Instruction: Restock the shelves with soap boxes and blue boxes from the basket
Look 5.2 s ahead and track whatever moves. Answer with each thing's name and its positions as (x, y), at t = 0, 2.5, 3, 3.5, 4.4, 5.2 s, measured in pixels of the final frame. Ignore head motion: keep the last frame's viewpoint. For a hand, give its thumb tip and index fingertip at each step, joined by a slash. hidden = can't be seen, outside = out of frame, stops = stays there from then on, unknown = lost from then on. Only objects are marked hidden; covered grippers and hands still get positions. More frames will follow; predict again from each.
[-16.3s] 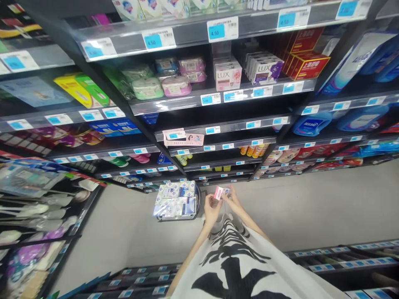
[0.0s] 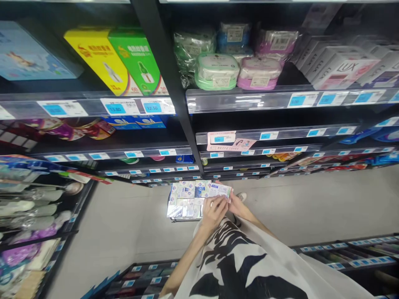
pink and white soap box: (220, 192) outside outside hidden hidden hidden
right hand: (228, 187)/(219, 188) outside outside (239, 174)/(233, 169) (242, 207)/(241, 207) (264, 217)/(258, 217)

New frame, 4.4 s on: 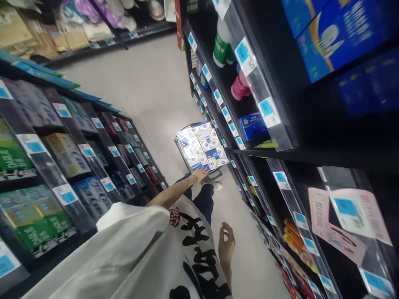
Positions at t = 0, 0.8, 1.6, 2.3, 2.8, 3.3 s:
green and white soap box: hidden (221, 155) (225, 189) (224, 202) (223, 195) (226, 204)
left hand: (201, 180)/(208, 175) (214, 164)/(217, 165) (224, 212)/(233, 201) (229, 241)/(227, 218) (227, 232)/(223, 210) (222, 241)/(229, 236)
right hand: (223, 228)/(221, 222) (220, 244)/(217, 237) (235, 217)/(237, 205) (250, 238)/(247, 225) (249, 229)/(244, 218) (256, 230)/(244, 204)

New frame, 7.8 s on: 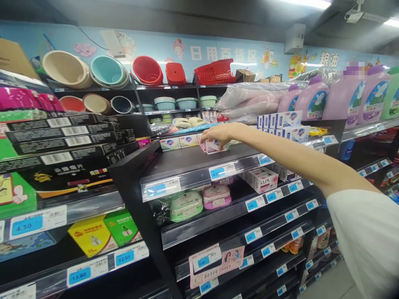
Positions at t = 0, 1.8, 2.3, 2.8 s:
pink and white soap box: (214, 146) (236, 140) hidden hidden
right hand: (217, 153)/(201, 145) (258, 124)/(246, 122) outside outside

